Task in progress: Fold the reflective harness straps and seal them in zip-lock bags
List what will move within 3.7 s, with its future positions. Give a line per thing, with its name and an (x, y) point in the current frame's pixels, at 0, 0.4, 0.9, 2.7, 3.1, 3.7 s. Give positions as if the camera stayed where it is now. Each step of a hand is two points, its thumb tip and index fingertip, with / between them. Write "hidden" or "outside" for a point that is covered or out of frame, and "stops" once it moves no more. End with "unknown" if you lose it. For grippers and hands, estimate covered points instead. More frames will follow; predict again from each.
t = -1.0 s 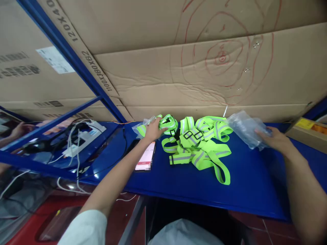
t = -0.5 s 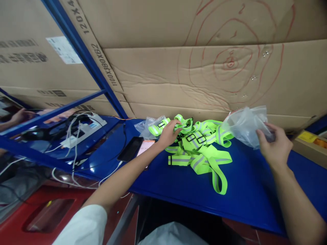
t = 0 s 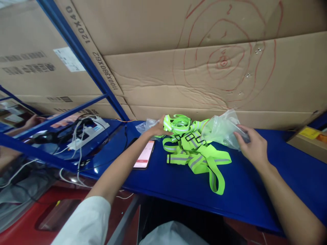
clear zip-lock bags: (225, 129) (228, 127) (238, 118) (154, 130) (153, 129) (149, 128)
folded neon reflective harness: (171, 125) (179, 115) hidden (172, 126) stops
left hand: (175, 132)/(168, 115) (180, 124)/(173, 110) unknown
right hand: (236, 134)/(237, 127) (240, 132)/(242, 124) (241, 124)/(252, 115) unknown

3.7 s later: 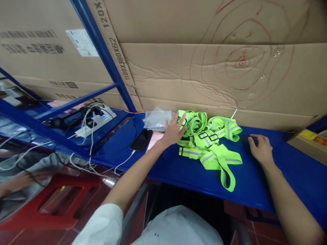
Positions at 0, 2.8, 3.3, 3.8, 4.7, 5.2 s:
left hand: (185, 127)/(185, 115) (193, 149)/(194, 132) (191, 147)/(194, 134) (194, 144)/(194, 131) (203, 158)/(208, 150) (199, 159)/(204, 153)

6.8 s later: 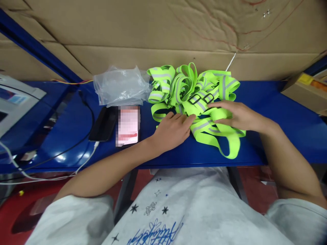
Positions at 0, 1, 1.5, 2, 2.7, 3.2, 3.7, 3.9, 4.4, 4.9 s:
neon reflective harness with black buckles: (201, 99) (223, 101) (254, 81) (206, 124) (202, 107) (208, 117) (230, 103) (224, 109) (210, 119) (218, 108)
loose neon reflective harness: (219, 129) (230, 133) (232, 133) (236, 146) stops
left hand: (187, 127)/(192, 119) (199, 145)/(212, 137) (200, 138)/(213, 124) (190, 127)/(194, 115) (188, 112)/(187, 99) (196, 135)/(199, 104) (191, 120)/(189, 115) (186, 121)/(194, 113) (200, 131)/(193, 120) (193, 117)/(193, 109)
right hand: (215, 123)/(208, 107) (222, 109)/(221, 90) (246, 102)/(273, 85) (208, 131)/(233, 128) (205, 128)/(209, 104) (230, 109)/(221, 103) unknown

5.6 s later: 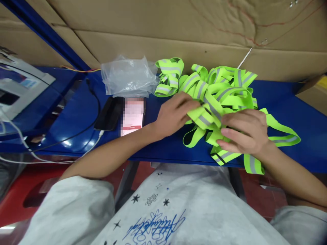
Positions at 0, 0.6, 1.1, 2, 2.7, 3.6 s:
neon reflective harness with black buckles: (215, 109) (217, 111) (216, 107) (220, 70) outside (212, 101)
left hand: (193, 111)/(199, 106) (200, 122)/(203, 116) (197, 114)/(199, 112) (225, 20)/outside unknown
right hand: (212, 144)/(211, 135) (211, 128)/(207, 123) (224, 113)/(225, 114) (247, 91)/(247, 65) (286, 50)/(277, 29) (216, 103)/(213, 95)

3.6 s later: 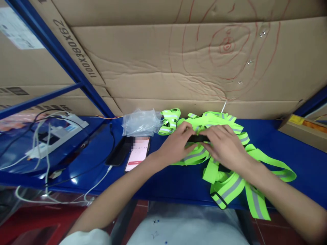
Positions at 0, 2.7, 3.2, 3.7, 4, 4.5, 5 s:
neon reflective harness with black buckles: (199, 140) hidden hidden (229, 142) (205, 139) (204, 139) (202, 137)

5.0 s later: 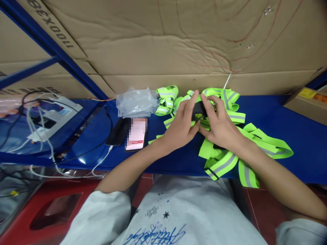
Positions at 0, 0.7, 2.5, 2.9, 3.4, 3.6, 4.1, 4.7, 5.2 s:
neon reflective harness with black buckles: (200, 114) (197, 119) (191, 113) (193, 122) (193, 120) (191, 122) (202, 122) (198, 126) (193, 125)
left hand: (201, 122)/(200, 92) (198, 110)/(186, 68) (203, 120)/(203, 115) (202, 122)/(208, 125) (202, 127)/(210, 126) (204, 127)/(211, 127) (207, 152)/(218, 147) (201, 118)/(205, 116) (200, 122)/(201, 113)
right hand: (200, 124)/(201, 94) (203, 112)/(200, 104) (187, 96)/(188, 112) (187, 107)/(184, 103) (191, 100)/(192, 98) (197, 113)/(185, 96) (213, 94)/(206, 99) (198, 101)/(191, 93) (195, 112)/(195, 100)

